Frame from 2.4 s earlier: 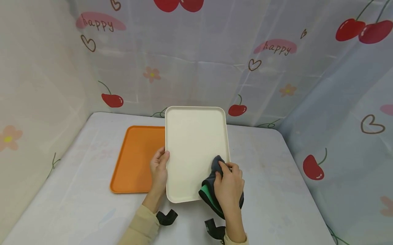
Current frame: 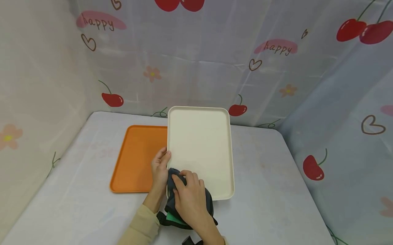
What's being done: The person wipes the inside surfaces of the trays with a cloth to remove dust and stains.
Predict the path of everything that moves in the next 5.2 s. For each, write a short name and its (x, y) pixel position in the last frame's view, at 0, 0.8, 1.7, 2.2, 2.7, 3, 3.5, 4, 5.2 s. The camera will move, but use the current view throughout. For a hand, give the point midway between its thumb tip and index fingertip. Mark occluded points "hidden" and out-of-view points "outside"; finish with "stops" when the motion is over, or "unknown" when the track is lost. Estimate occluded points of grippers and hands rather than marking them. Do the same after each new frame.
dark gray and green cloth: (183, 199) (192, 201) (224, 194) (222, 193) (216, 195) (204, 198) (193, 201) (181, 208) (191, 213)
right hand: (175, 183) (185, 182) (225, 174) (224, 172) (220, 174) (207, 176) (191, 180) (175, 188) (180, 195)

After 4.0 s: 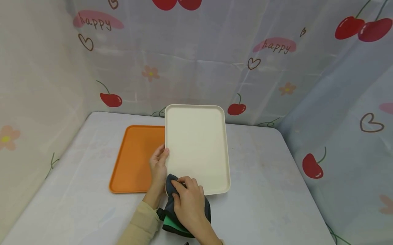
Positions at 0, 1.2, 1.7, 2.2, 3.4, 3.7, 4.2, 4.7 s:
cream rectangular tray: (196, 148) (199, 149) (197, 150) (198, 151) (206, 155) stops
dark gray and green cloth: (181, 208) (190, 212) (207, 212) (229, 210) (234, 200) (233, 193) (228, 189) (227, 191)
left hand: (169, 146) (171, 147) (171, 147) (173, 148) (187, 146) (187, 148) (190, 147) (175, 144)
right hand: (174, 188) (179, 195) (200, 191) (227, 188) (236, 180) (238, 173) (233, 170) (231, 171)

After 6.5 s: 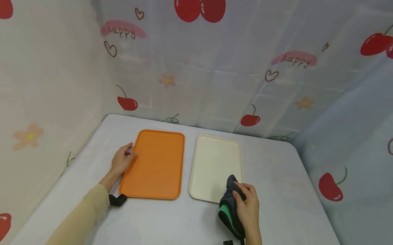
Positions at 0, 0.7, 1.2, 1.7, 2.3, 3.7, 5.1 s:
orange rectangular tray: (154, 163) (154, 163) (154, 163) (155, 165) (158, 160) (193, 157) (205, 166)
dark gray and green cloth: (232, 206) (231, 208) (230, 209) (230, 209) (230, 208) (232, 160) (210, 149)
left hand: (136, 148) (134, 151) (133, 150) (136, 151) (137, 146) (165, 144) (180, 148)

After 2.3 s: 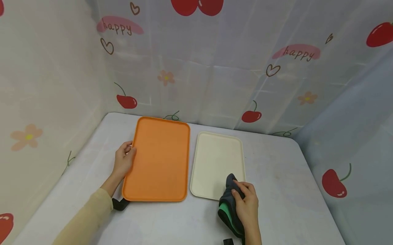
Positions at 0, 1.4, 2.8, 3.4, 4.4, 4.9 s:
orange rectangular tray: (158, 159) (193, 155) (205, 163) (210, 165) (206, 162) (199, 160)
dark gray and green cloth: (232, 206) (232, 158) (210, 146) (196, 146) (206, 148) (225, 151)
left hand: (137, 144) (165, 142) (179, 145) (184, 149) (178, 147) (172, 145)
right hand: (236, 185) (238, 138) (213, 124) (193, 126) (204, 128) (229, 130)

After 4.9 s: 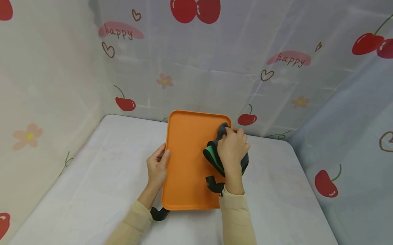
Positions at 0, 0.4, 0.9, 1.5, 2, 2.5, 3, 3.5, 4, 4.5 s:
dark gray and green cloth: (222, 151) (222, 152) (222, 152) (213, 154) (194, 156) (184, 159) (187, 161) (199, 159) (215, 162) (219, 164)
right hand: (225, 131) (227, 133) (227, 133) (217, 134) (194, 136) (180, 140) (183, 141) (197, 140) (219, 142) (224, 144)

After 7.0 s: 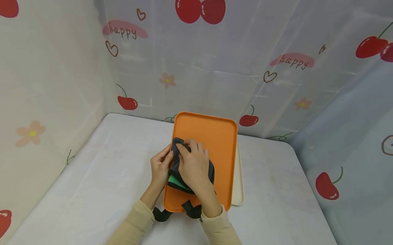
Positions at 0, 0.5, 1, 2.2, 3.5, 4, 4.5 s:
dark gray and green cloth: (186, 168) (192, 170) (205, 170) (213, 175) (179, 180) (182, 180) (191, 181)
right hand: (180, 149) (187, 151) (206, 150) (218, 154) (176, 161) (177, 162) (187, 161)

